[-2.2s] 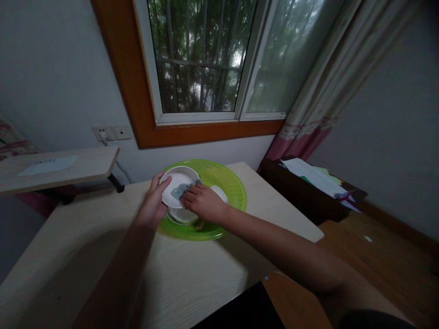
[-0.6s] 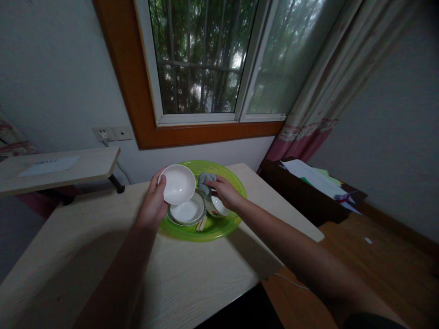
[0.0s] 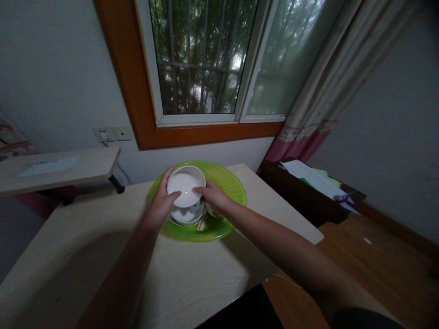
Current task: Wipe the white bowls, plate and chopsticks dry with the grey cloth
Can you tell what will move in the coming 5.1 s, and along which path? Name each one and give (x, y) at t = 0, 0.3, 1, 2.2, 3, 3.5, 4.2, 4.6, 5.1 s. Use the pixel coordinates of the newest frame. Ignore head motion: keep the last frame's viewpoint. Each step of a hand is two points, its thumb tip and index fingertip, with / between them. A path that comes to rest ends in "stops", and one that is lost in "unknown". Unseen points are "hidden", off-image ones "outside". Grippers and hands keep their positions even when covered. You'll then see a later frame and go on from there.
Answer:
grey cloth: (197, 207) hidden hidden hidden (196, 192) (197, 194) (190, 168) (198, 194) (192, 170)
right hand: (194, 190)/(191, 187) (198, 185)/(193, 181) (202, 183)/(197, 181) (200, 182)/(196, 180) (198, 184)/(190, 181) (198, 182)/(191, 178) (196, 186)/(187, 173) (201, 183)/(192, 178) (199, 186)/(190, 175)

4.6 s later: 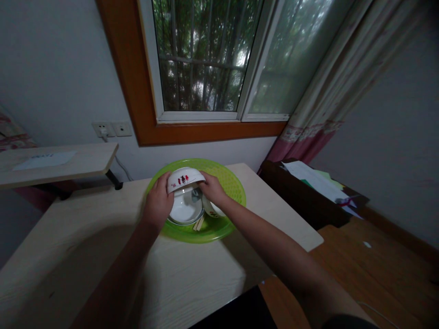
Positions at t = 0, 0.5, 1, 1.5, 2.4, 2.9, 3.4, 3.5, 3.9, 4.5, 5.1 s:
white bowl with red pattern: (185, 181) (185, 185) (187, 185) (182, 190) (182, 191) (185, 187) (185, 185) (183, 187) (186, 184) (183, 189) (183, 190)
grey cloth: (196, 193) (191, 168) (195, 166) (185, 170) (182, 172) (191, 170) (191, 168) (189, 169) (195, 167) (189, 168) (188, 169)
left hand: (169, 191)/(172, 174) (168, 196)/(172, 184) (175, 188)/(172, 179) (169, 194)/(172, 179) (170, 193)/(175, 182) (169, 190)/(174, 177) (170, 192)/(173, 182) (169, 195)/(173, 183) (173, 188)/(171, 180) (169, 190)/(172, 181) (169, 193)/(174, 184)
right hand: (199, 181)/(191, 176) (197, 184)/(189, 174) (200, 178)/(194, 170) (194, 187)/(183, 176) (191, 188)/(180, 179) (198, 184)/(189, 176) (198, 184)/(189, 173) (197, 185)/(187, 174) (199, 179)/(193, 171) (197, 183)/(187, 173) (196, 184)/(186, 175)

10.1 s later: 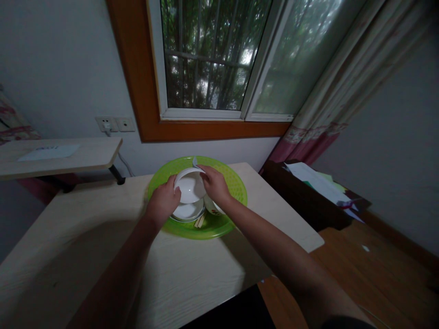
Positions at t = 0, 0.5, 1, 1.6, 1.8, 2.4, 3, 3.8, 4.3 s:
grey cloth: (195, 162) (188, 167) (193, 164) (193, 164) (192, 164) (195, 163) (188, 168) (183, 171) (192, 166)
right hand: (203, 176)/(194, 167) (200, 183)/(188, 173) (202, 178)/(193, 169) (202, 177)/(194, 168) (201, 179)/(192, 169) (203, 177)/(194, 168) (198, 183)/(187, 174) (195, 185)/(182, 179) (201, 179)/(192, 170)

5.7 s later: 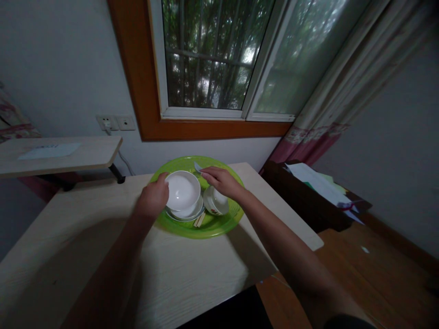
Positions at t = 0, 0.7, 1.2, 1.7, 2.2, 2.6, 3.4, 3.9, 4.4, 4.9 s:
white bowl with red pattern: (182, 191) (184, 200) (183, 200) (187, 202) stops
white bowl with red pattern: (216, 201) (216, 199) (216, 201) (214, 180) (191, 178) (190, 178) (190, 174) (188, 175) (190, 174) (196, 176)
grey cloth: (199, 169) (207, 184) (200, 189) (214, 162) (197, 162) (189, 163) (193, 161) (197, 165) (196, 165) (205, 188)
left hand: (168, 184)/(167, 176) (174, 189)/(170, 188) (173, 190)/(171, 189) (190, 182)/(187, 180) (179, 188)/(178, 175) (175, 189)/(175, 172) (173, 185)/(173, 168) (172, 185)/(174, 170) (172, 185)/(175, 169) (183, 186)/(184, 174)
right hand: (203, 176)/(198, 174) (215, 192)/(208, 184) (214, 189)/(210, 188) (222, 168)/(214, 165) (203, 173)/(194, 164) (196, 181)/(185, 170) (194, 183)/(193, 161) (198, 182)/(194, 162) (199, 181)/(194, 165) (206, 174)/(198, 166)

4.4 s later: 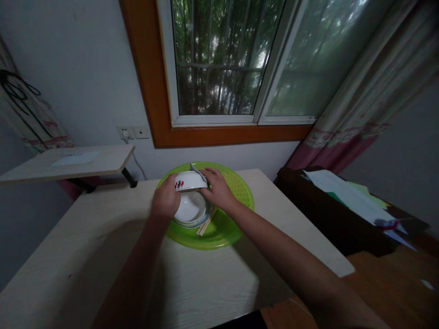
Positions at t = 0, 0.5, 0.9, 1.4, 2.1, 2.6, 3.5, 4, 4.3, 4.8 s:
grey cloth: (199, 172) (208, 195) (207, 198) (206, 205) (193, 176) (207, 201) (209, 198) (205, 197) stops
left hand: (175, 191)/(179, 175) (185, 192)/(188, 180) (178, 193)/(182, 183) (180, 186)/(181, 177) (179, 191)/(183, 182) (181, 188)/(181, 179) (181, 190)/(180, 177) (175, 187)/(179, 174) (178, 182)/(178, 171) (175, 187)/(178, 175)
right hand: (201, 188)/(197, 171) (209, 181)/(201, 173) (207, 185)/(196, 172) (205, 182)/(195, 171) (203, 183)/(191, 172) (206, 174)/(200, 168) (205, 176)/(201, 171) (201, 178)/(190, 169) stops

